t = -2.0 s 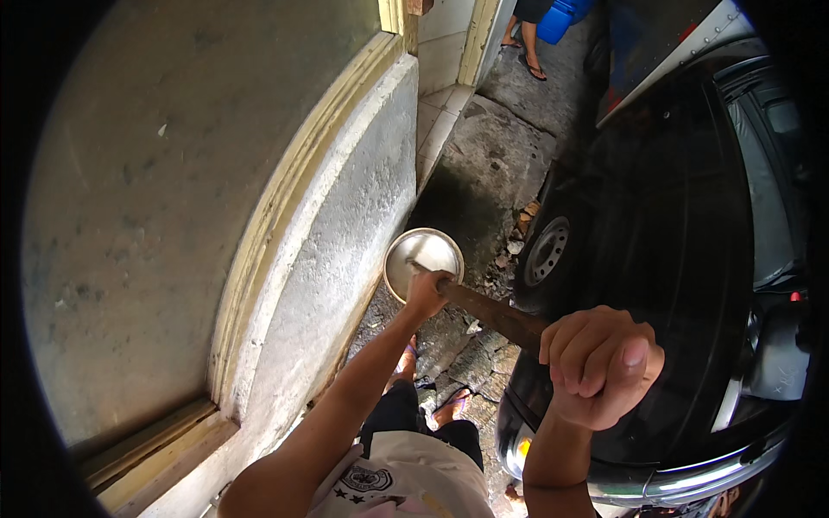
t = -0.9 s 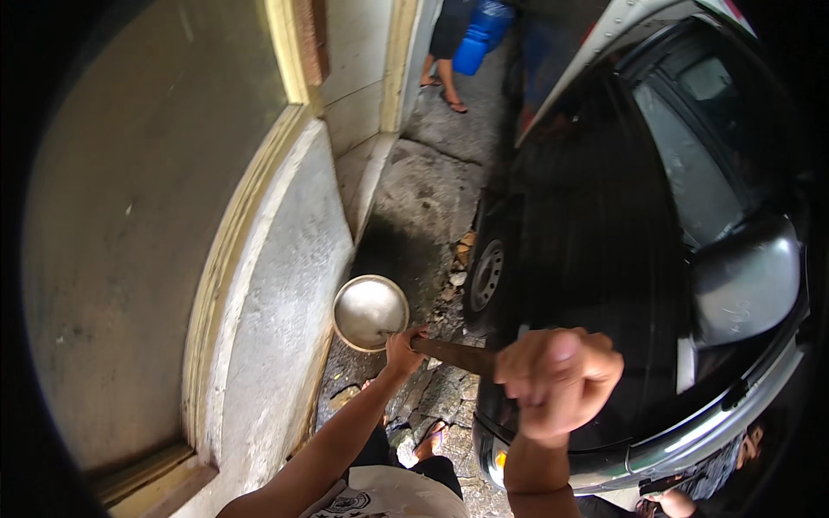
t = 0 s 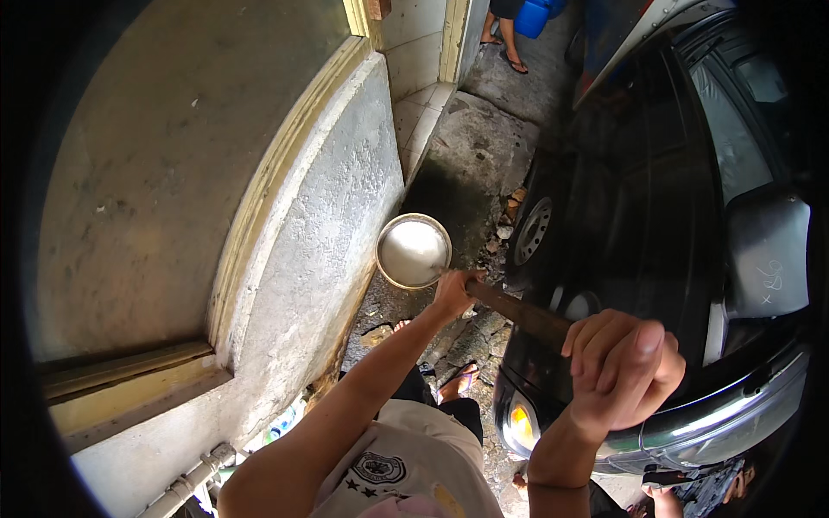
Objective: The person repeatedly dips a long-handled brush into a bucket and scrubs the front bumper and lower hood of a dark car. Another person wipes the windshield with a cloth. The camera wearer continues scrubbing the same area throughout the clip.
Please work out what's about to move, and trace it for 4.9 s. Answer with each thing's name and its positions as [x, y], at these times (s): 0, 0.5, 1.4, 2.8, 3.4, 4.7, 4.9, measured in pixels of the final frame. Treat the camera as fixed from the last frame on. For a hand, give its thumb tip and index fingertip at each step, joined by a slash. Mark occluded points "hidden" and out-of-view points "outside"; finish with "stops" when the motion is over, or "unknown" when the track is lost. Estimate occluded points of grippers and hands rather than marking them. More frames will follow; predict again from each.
long wooden stick: [479, 291] [458, 298] [458, 277] [430, 252] [439, 230] [465, 241] [445, 230]
left hand: [475, 288]/[481, 272] [459, 300]/[464, 285] [468, 287]/[472, 265] [453, 265]/[441, 264] [461, 248]/[455, 243] [473, 250]/[465, 253] [456, 240]/[449, 241]
right hand: [649, 324]/[601, 376] [634, 313]/[601, 364] [646, 245]/[604, 303] [607, 192]/[579, 248] [577, 218]/[540, 259] [575, 156]/[554, 227] [531, 181]/[517, 240]

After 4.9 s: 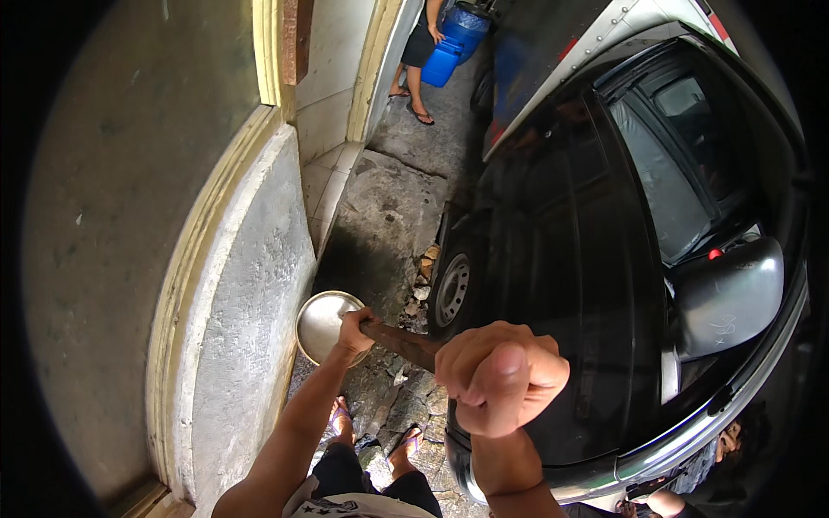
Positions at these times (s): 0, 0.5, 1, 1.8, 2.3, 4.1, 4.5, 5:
long wooden stick: [376, 332] [390, 336] [365, 359] [396, 350] [357, 354] [445, 494] [443, 484] [440, 472]
left hand: [381, 323]/[373, 324] [400, 330]/[393, 331] [384, 349]/[376, 350] [407, 341]/[399, 344] [378, 347]/[369, 346] [421, 466]/[430, 449] [422, 403]/[417, 391] [411, 451]/[413, 444]
right hand: [503, 335]/[483, 385] [563, 276]/[536, 354] [562, 305]/[537, 371] [608, 305]/[570, 368] [583, 359]/[546, 398] outside [536, 397]/[506, 410] outside

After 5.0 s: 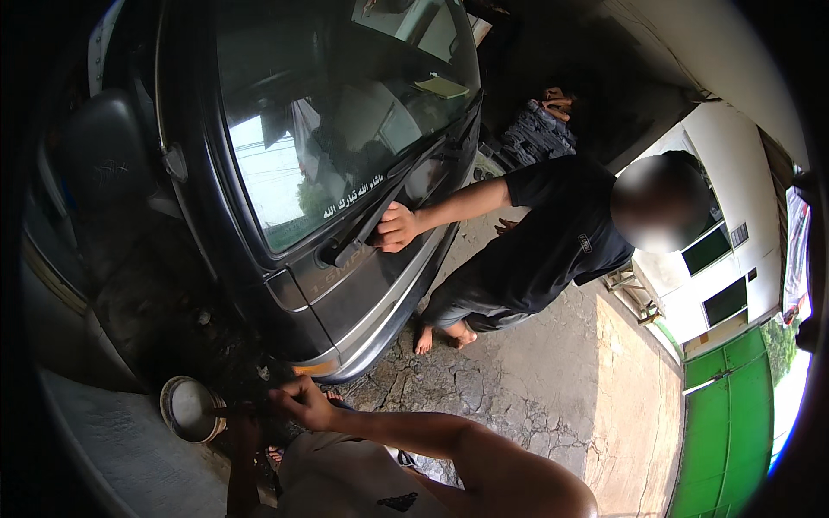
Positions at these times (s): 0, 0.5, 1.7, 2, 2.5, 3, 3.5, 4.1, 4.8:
long wooden stick: [237, 411] [195, 403] [223, 419] [167, 397] [213, 404] [231, 415] [222, 408] [209, 397] [223, 424]
left hand: [254, 413]/[251, 408] [215, 418]/[209, 415] [271, 399]/[262, 390] [192, 391]/[186, 392] [222, 405]/[216, 397] [238, 419]/[230, 411] [184, 394]/[175, 390] [231, 396]/[222, 388] [264, 406]/[251, 395]
right hand: [269, 390]/[290, 414] [150, 413]/[164, 424] [295, 350]/[317, 373] [108, 354]/[123, 372] [200, 371]/[220, 393] [231, 422]/[251, 436] [90, 362]/[103, 372] [200, 373]/[232, 400] [274, 411]/[298, 424]

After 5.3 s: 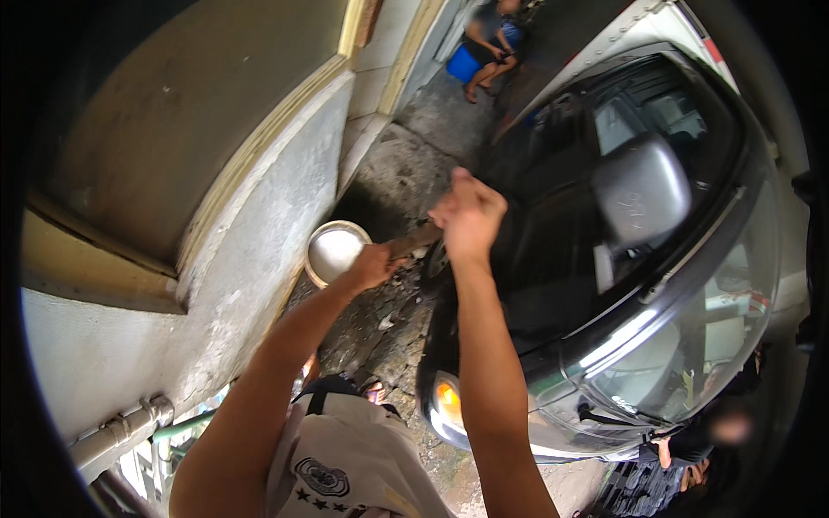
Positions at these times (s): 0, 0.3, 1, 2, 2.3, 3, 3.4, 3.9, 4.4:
long wooden stick: [399, 247] [387, 328] [383, 312] [356, 336] [407, 287] [384, 320] [398, 284] [387, 322] [385, 318]
left hand: [410, 266]/[403, 255] [414, 364]/[420, 355] [405, 333]/[406, 324] [385, 380]/[390, 365] [444, 303]/[436, 286] [413, 361]/[419, 345] [402, 299]/[405, 279] [416, 355]/[422, 341] [403, 336]/[405, 322]
right hand: [467, 176]/[458, 211] [513, 416]/[496, 434] [514, 354]/[498, 375] [462, 445]/[443, 459] [594, 258]/[577, 303] [512, 411]/[495, 431] [470, 263]/[460, 305] [516, 409]/[500, 429] [509, 357]/[489, 381]

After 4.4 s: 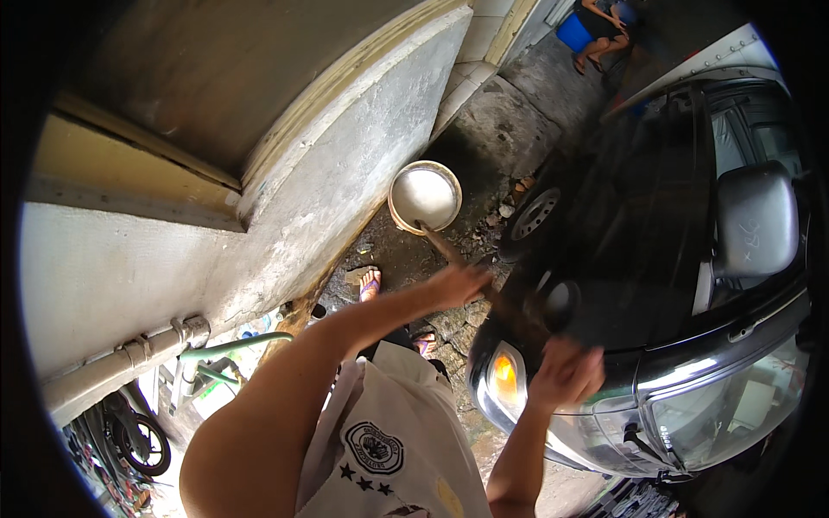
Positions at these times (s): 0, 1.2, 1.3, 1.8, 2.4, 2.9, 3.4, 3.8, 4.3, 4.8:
long wooden stick: [469, 275] [452, 286] [483, 281] [447, 288] [511, 237] [489, 284] [475, 279] [469, 290] [518, 254] [466, 294]
left hand: [479, 297]/[484, 282] [469, 328]/[479, 314] [506, 315]/[511, 296] [457, 329]/[470, 312] [525, 254]/[516, 246] [509, 324]/[512, 316] [489, 297]/[487, 291] [482, 345]/[489, 335] [520, 273]/[519, 264] [485, 352]/[490, 343]
right hand: [595, 357]/[564, 376] [559, 418]/[533, 432] [642, 392]/[612, 414] [533, 418]/[508, 429] [646, 205]/[622, 255] [622, 406]/[591, 423] [539, 356]/[520, 376] [556, 426]/[530, 434] [660, 262]/[629, 289] [568, 437]/[543, 446]

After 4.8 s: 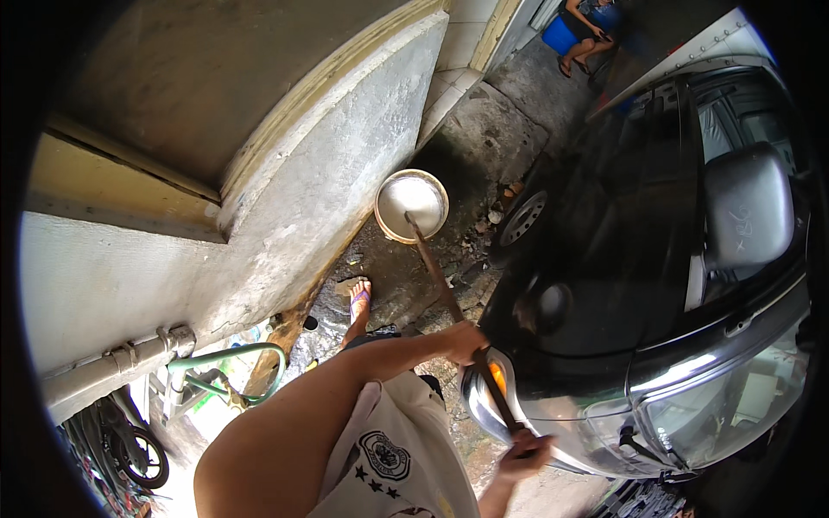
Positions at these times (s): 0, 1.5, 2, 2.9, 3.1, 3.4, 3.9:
long wooden stick: [451, 300] [468, 279] [467, 285] [489, 290] [488, 248] [432, 303] [487, 277]
left hand: [474, 359]/[478, 349] [476, 294]/[476, 287] [498, 322]/[499, 309] [518, 315]/[520, 302] [501, 261]/[499, 252] [451, 336]/[453, 329] [512, 301]/[515, 290]
right hand: [560, 443]/[535, 453] [597, 321]/[566, 342] [641, 382]/[611, 393] [681, 363]/[645, 385] [617, 204]/[589, 243] [477, 428]/[463, 431] [668, 342]/[633, 370]

